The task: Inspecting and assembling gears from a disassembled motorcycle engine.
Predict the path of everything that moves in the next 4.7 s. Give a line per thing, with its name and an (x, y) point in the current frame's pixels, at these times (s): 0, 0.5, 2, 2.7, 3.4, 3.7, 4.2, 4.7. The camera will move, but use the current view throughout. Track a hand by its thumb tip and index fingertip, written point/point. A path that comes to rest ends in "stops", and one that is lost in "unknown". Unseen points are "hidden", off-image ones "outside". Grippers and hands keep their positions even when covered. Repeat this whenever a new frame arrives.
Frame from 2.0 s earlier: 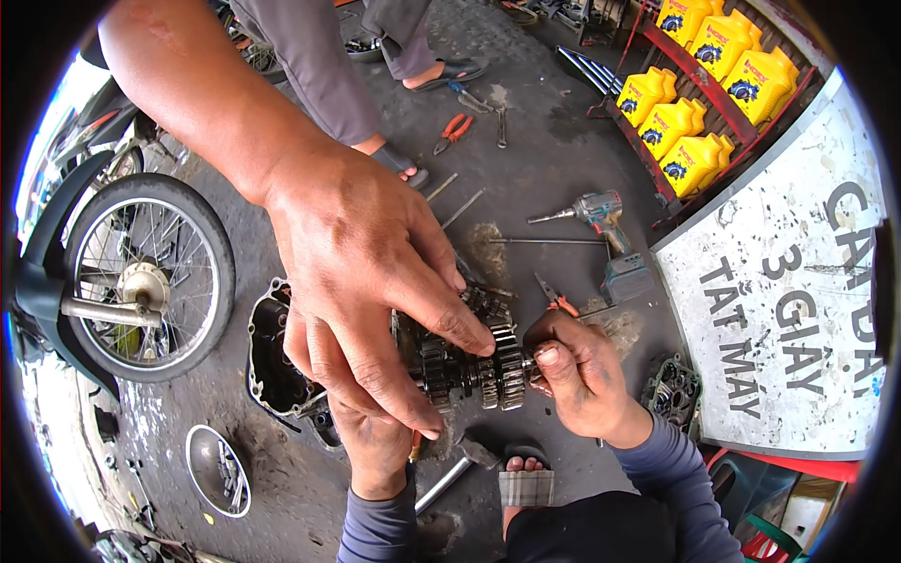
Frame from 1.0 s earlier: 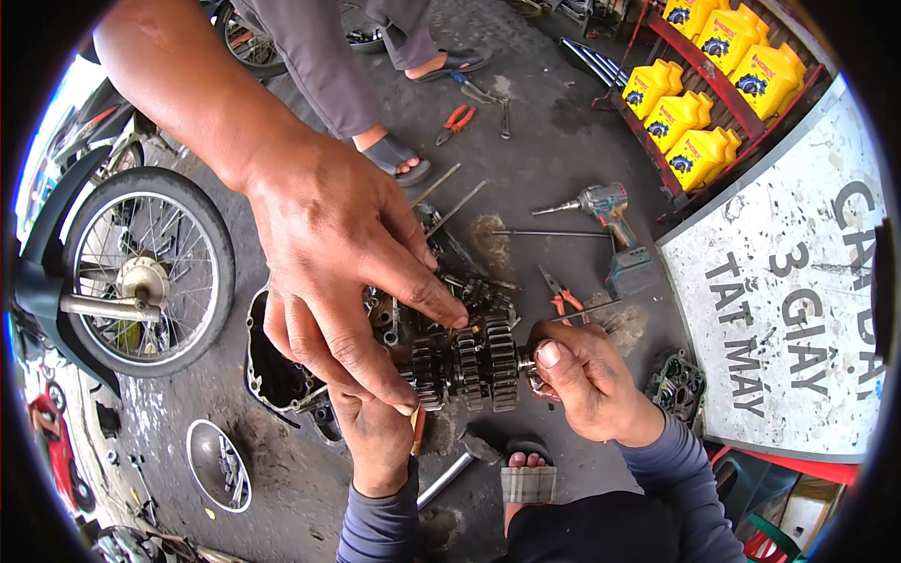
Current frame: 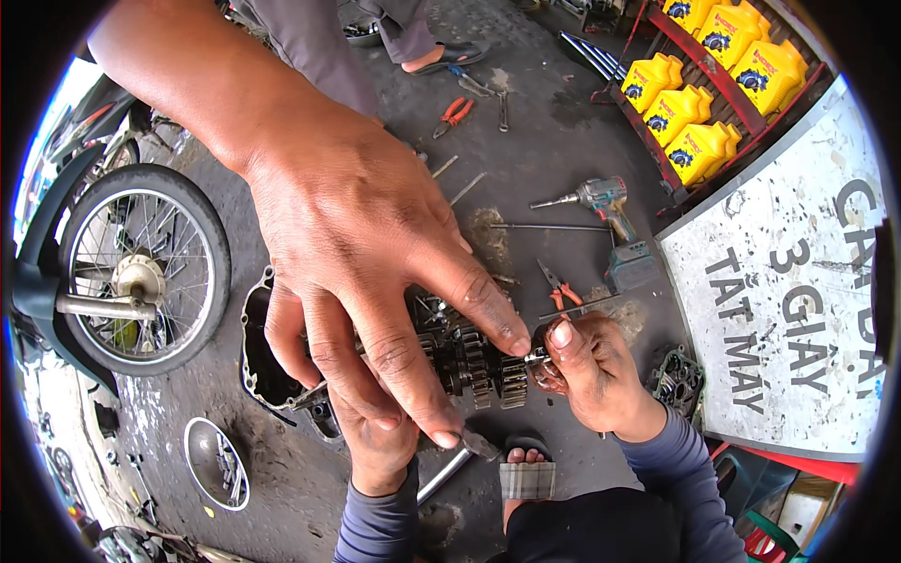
steel transmission shaft with gears: (476, 365) (472, 357) (477, 346) (485, 344) (482, 340) (482, 343) (482, 334) (485, 327)
left hand: (400, 251)/(392, 244) (378, 347)/(414, 341) (385, 341)/(396, 338) (419, 368)/(404, 333) (387, 360)/(388, 333) (380, 360)/(388, 335) (367, 342)/(391, 326) (371, 329)/(401, 309)
right hand: (559, 318)/(566, 379) (535, 362)/(531, 312) (535, 350)/(534, 315) (552, 326)/(543, 324) (558, 355)/(567, 287) (566, 356)/(570, 290) (557, 332)/(572, 290) (565, 322)/(570, 290)

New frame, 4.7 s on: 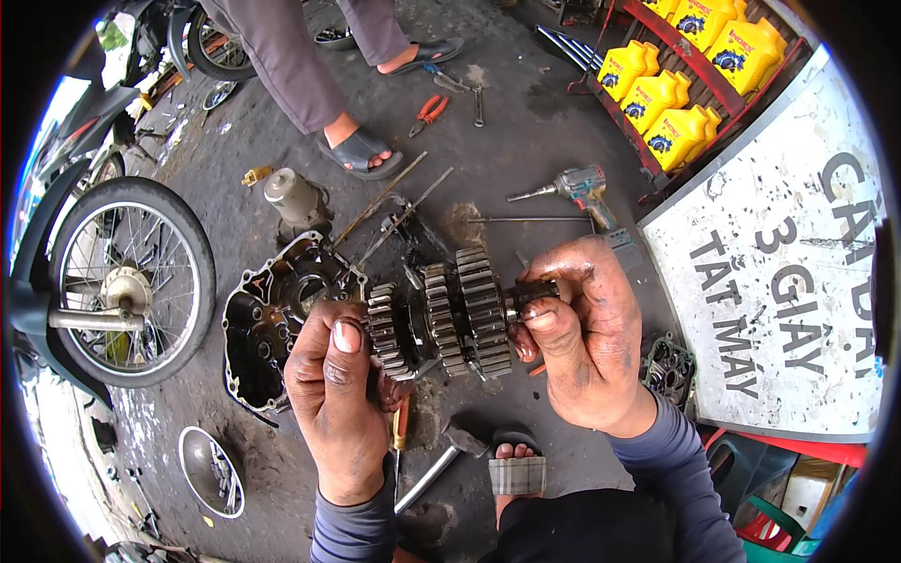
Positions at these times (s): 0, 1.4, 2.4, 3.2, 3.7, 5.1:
steel transmission shaft with gears: (442, 318) (453, 304) (290, 187) (293, 174) (300, 173) (409, 410)
left hand: (331, 324)/(363, 304) (357, 282)/(390, 316) (209, 185)/(246, 250) (209, 179)/(239, 243) unknown
right hand: (523, 309)/(530, 277) (515, 318)/(529, 268) (339, 89)/(360, 133) (329, 79)/(348, 129) (341, 69)/(353, 132) (478, 393)/(482, 379)

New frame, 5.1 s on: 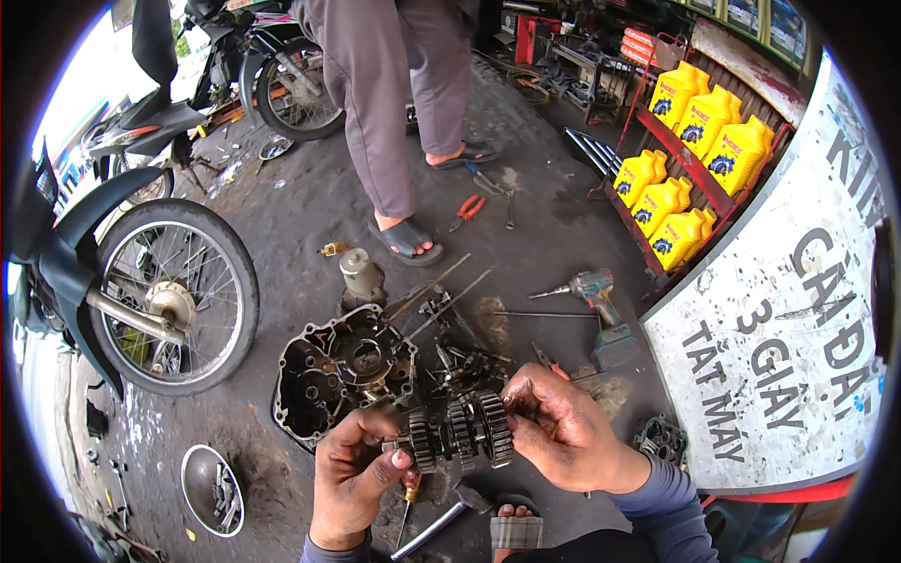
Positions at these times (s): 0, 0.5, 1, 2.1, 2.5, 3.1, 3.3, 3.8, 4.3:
steel transmission shaft with gears: (459, 434) (459, 460) (451, 467) (459, 466) (453, 455) (457, 461) stops
left hand: (407, 451)/(393, 433) (414, 484)/(389, 455) (413, 498)/(382, 462) (420, 488)/(403, 473) (415, 479)/(397, 469) (431, 482)/(412, 428) (470, 488)/(425, 425) (485, 495)/(431, 435) (483, 495)/(429, 434)
right hand: (507, 425)/(511, 415) (513, 459)/(513, 436) (504, 478)/(503, 448) (503, 473)/(495, 439) (499, 461)/(486, 430) (497, 470)/(507, 455) stops

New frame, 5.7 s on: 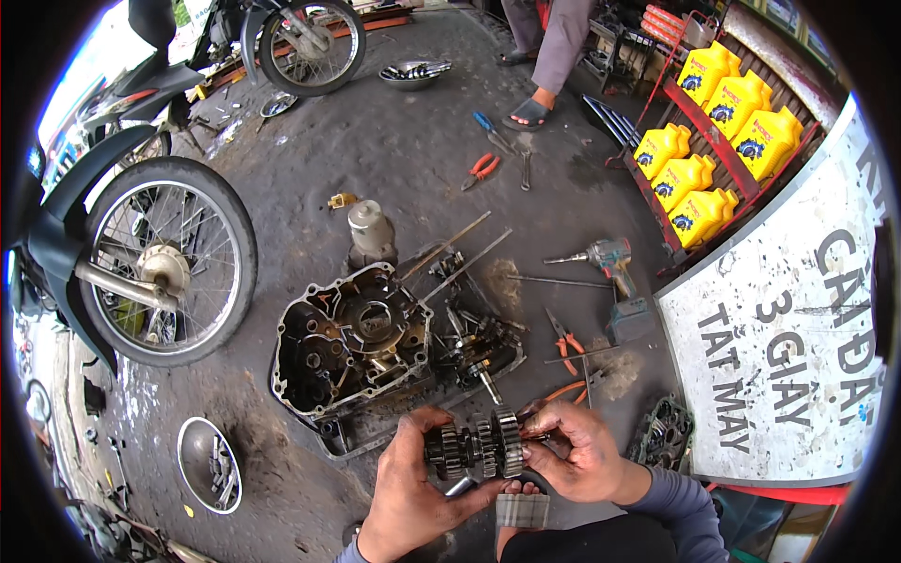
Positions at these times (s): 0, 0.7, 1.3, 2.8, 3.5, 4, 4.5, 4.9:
steel transmission shaft with gears: (474, 448) (478, 449) (481, 449) (514, 436) (503, 453) (505, 453) (507, 448) (511, 447)
left hand: (510, 483)/(447, 418) (507, 484)/(449, 418) (501, 482)/(451, 421) (466, 466)/(462, 407) (475, 471)/(481, 432) (471, 468)/(478, 447) (493, 492)/(472, 433) (499, 486)/(477, 430)
right hand: (517, 452)/(526, 433) (516, 455)/(520, 433) (519, 450)/(523, 430) (577, 416)/(581, 408) (540, 458)/(547, 447) (537, 458)/(546, 444) (545, 447)/(548, 437) (547, 439)/(550, 433)

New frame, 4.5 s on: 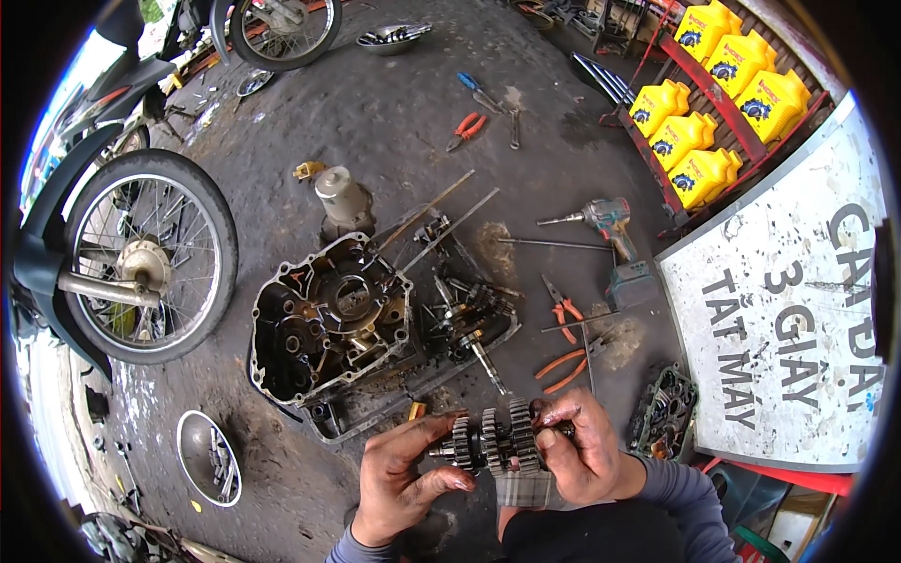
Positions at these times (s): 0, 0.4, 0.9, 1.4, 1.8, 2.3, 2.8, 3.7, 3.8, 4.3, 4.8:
steel transmission shaft with gears: (497, 438) (502, 436) (511, 427) (553, 421) (536, 406) (531, 395) (521, 407) (523, 417) stops
left hand: (483, 489)/(459, 421) (490, 481)/(464, 416) (520, 462)/(485, 413) (488, 425)/(478, 406) (463, 368)/(458, 359) (475, 393)/(468, 390) (504, 426)/(490, 401) (527, 445)/(512, 418) (524, 445)/(511, 417) (523, 451)/(515, 421) (506, 451)/(501, 423)
right hand: (539, 436)/(542, 425) (542, 426)/(545, 419) (572, 388)/(498, 390) (575, 397)/(536, 404) (551, 386)/(527, 389) (536, 382)/(532, 379) (527, 394)/(522, 383) (533, 403)/(513, 390) (533, 402)/(514, 391) (534, 407)/(517, 391) (528, 416)/(522, 392)

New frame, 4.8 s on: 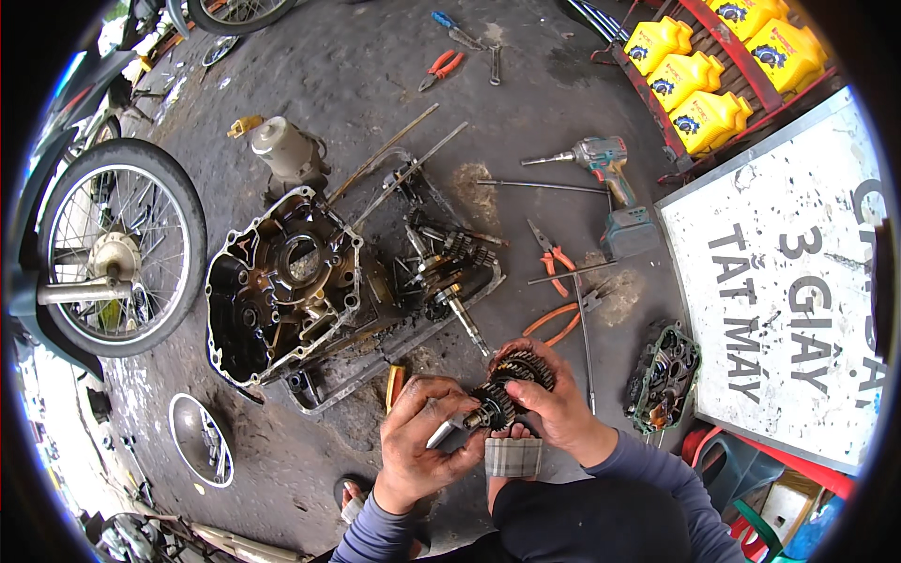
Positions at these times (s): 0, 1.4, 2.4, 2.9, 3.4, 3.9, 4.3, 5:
steel transmission shaft with gears: (508, 390) (499, 386) (508, 414) (509, 415) (510, 397) (509, 392) (508, 389) (500, 389)
left hand: (482, 430)/(474, 400) (484, 434)/(449, 397) (497, 476)/(463, 449) (507, 473)/(470, 446) (488, 451)/(459, 419) (494, 440)/(466, 412) (487, 438)/(464, 412) (482, 435)/(467, 407)
right hand: (509, 388)/(503, 358) (508, 371)/(510, 347) (523, 403)/(511, 360) (520, 414)/(507, 364) (510, 392)/(513, 353) (513, 383)/(506, 359) (511, 379)/(505, 356) (507, 377)/(492, 355)

